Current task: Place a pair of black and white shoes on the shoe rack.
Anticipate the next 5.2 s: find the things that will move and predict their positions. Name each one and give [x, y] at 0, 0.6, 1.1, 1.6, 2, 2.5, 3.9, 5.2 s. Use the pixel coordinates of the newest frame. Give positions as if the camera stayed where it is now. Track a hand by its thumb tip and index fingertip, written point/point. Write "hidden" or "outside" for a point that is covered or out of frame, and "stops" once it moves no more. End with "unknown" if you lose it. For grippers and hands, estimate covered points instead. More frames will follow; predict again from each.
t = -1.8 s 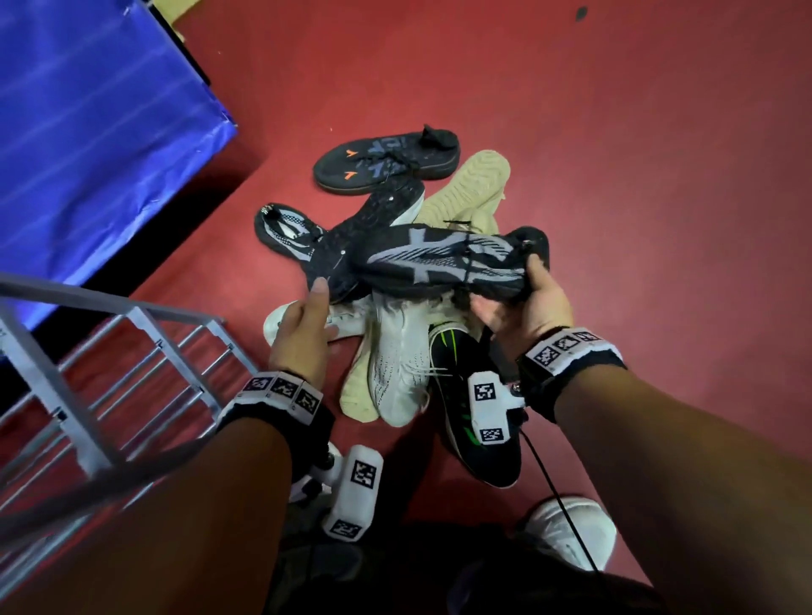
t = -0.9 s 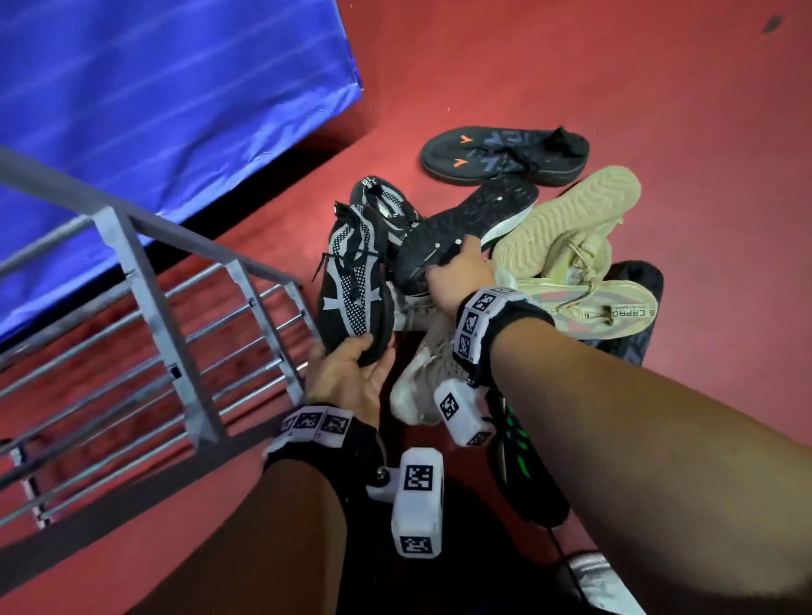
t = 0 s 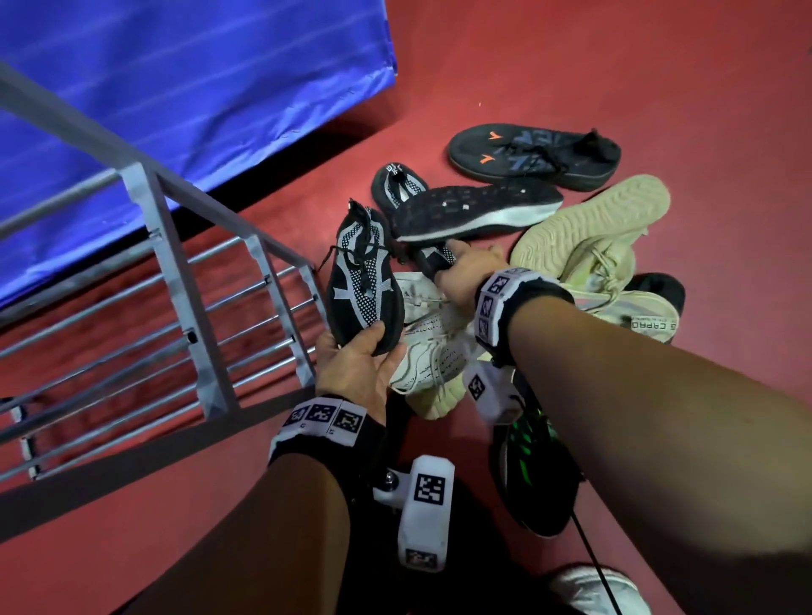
black and white mesh sneaker: [364, 279] [363, 274] [362, 278] [364, 268] [385, 251] hidden hidden outside
black and white mesh sneaker: [409, 203] [398, 196] [393, 193] [411, 244] [478, 268] outside hidden outside
left hand: [380, 327]/[365, 319] [381, 327]/[366, 318] [376, 329]/[362, 320] [378, 329]/[365, 320] [397, 309]/[380, 295] [440, 492]/[410, 366] unknown
right hand: [442, 274]/[448, 246] [425, 269]/[434, 267] [405, 271]/[410, 276] [426, 253]/[446, 236] [512, 276]/[501, 272] [769, 434]/[743, 345] unknown

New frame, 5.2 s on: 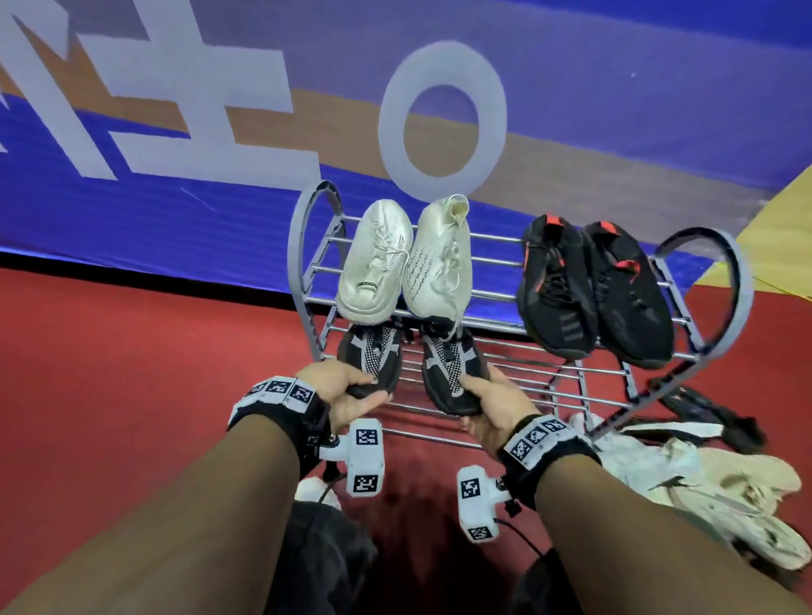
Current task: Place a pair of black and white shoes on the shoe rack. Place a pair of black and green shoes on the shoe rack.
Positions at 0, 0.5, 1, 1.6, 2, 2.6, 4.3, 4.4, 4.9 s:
black and white mesh sneaker: [372, 355] [366, 351] [361, 347] [363, 338] stops
black and white mesh sneaker: [452, 366] [428, 362] [417, 349] [415, 349] [421, 346] stops
black and green sneaker: [693, 599] [693, 599] [693, 599] [693, 599] [693, 599] [693, 599] [694, 584] [689, 587] [675, 587]
right hand: [456, 378]/[457, 367] [426, 384]/[431, 389] [421, 365]/[431, 361] [419, 370]/[425, 364] [493, 376]/[497, 382] outside [712, 584]/[707, 598] [712, 578]/[705, 597] [683, 581]/[688, 598]

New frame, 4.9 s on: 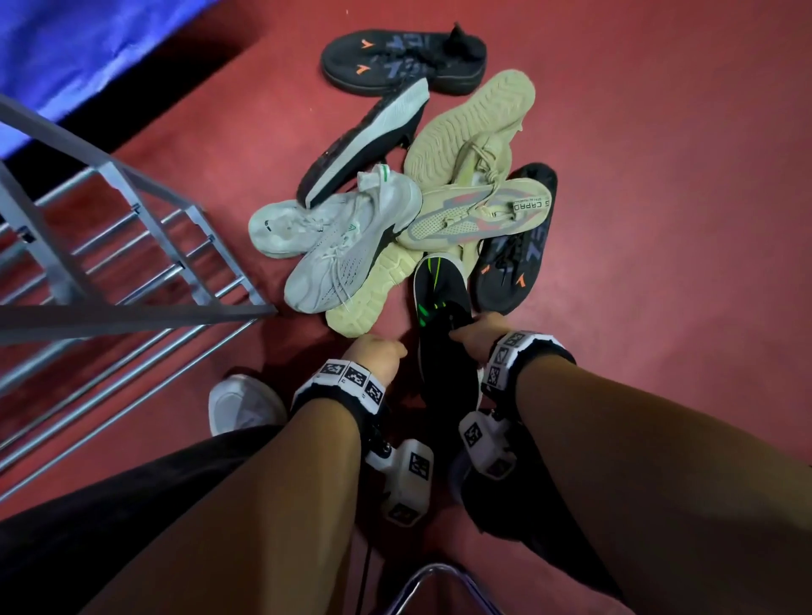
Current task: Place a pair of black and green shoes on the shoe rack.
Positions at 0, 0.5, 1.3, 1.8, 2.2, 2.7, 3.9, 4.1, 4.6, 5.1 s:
black and green sneaker: [445, 336] [423, 346] [319, 221] [273, 240] [272, 242] [273, 242] hidden hidden hidden hidden
black and green sneaker: [364, 142] [364, 142] [364, 142] [364, 142] [364, 142] [363, 125] hidden hidden hidden hidden
left hand: [409, 352]/[399, 360] [408, 349]/[404, 359] [310, 243]/[301, 237] [287, 263]/[256, 254] [270, 262]/[236, 260] [281, 269]/[259, 264] unknown
right hand: [444, 335]/[461, 334] [425, 338]/[433, 331] [329, 148]/[325, 181] [317, 196]/[301, 172] [313, 187]/[293, 95] [339, 156]/[313, 130] unknown

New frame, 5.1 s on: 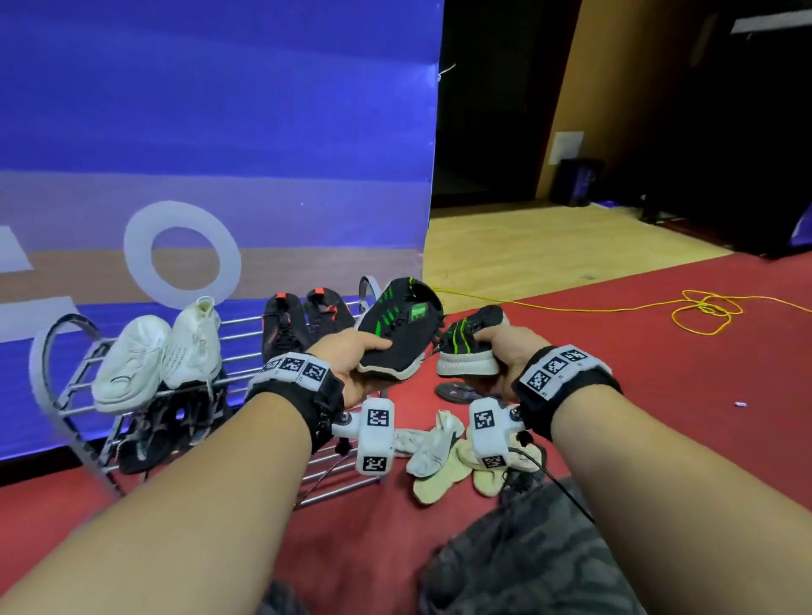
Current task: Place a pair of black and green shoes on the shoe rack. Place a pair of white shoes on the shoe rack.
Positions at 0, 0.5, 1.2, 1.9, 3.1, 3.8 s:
black and green sneaker: [401, 328] [315, 441] [279, 403] [293, 407] [298, 406] [298, 416]
black and green sneaker: [472, 342] [401, 429] [347, 407] [343, 407] [344, 403] hidden
left hand: [390, 352]/[394, 352] [303, 447]/[293, 446] [277, 411]/[273, 413] [295, 421]/[282, 409] [307, 418]/[309, 427] [412, 356]/[417, 359]
right hand: [470, 342]/[468, 344] [399, 422]/[404, 432] [350, 399]/[344, 402] [344, 407]/[342, 402] [351, 407]/[359, 397] [483, 357]/[481, 360]

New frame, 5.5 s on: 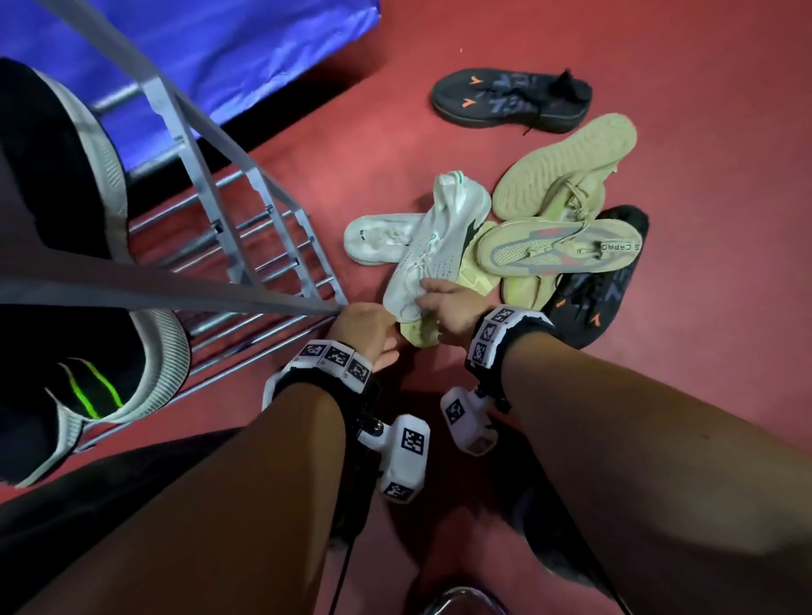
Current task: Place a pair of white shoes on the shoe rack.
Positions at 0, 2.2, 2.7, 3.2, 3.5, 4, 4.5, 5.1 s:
white knit sneaker: [435, 247] [379, 305] [375, 324] [371, 342] [372, 339] [371, 333] [393, 309] hidden
white sneaker: [387, 238] [387, 238] [418, 248] [419, 241] [419, 241] [424, 251] [459, 253] [634, 220]
left hand: [395, 318]/[397, 309] [380, 348]/[378, 352] unknown
right hand: [414, 302]/[414, 288] [441, 313]/[442, 296] [444, 297]/[435, 272] [444, 276]/[436, 240] [440, 299]/[419, 271] [436, 286]/[427, 275] [469, 246]/[471, 241] unknown

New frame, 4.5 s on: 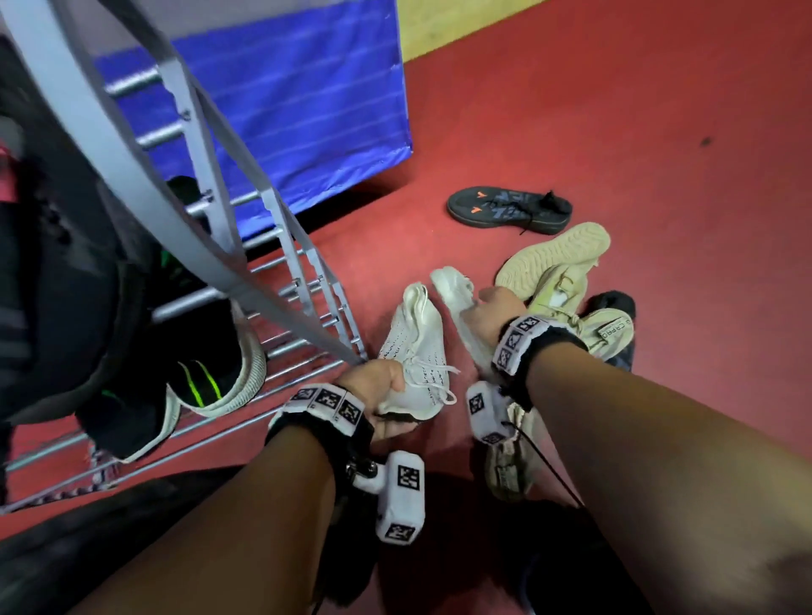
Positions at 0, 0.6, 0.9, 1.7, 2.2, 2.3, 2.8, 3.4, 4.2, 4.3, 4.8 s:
white knit sneaker: [414, 355] [394, 524] hidden hidden hidden hidden outside outside [42, 531] [34, 529] [21, 511]
white sneaker: [467, 317] [543, 256] hidden hidden hidden outside outside [150, 519] [144, 466] [135, 468] [115, 456]
left hand: [400, 398]/[404, 402] outside/[338, 571] unknown
right hand: [475, 312]/[477, 309] [577, 261]/[552, 191] unknown

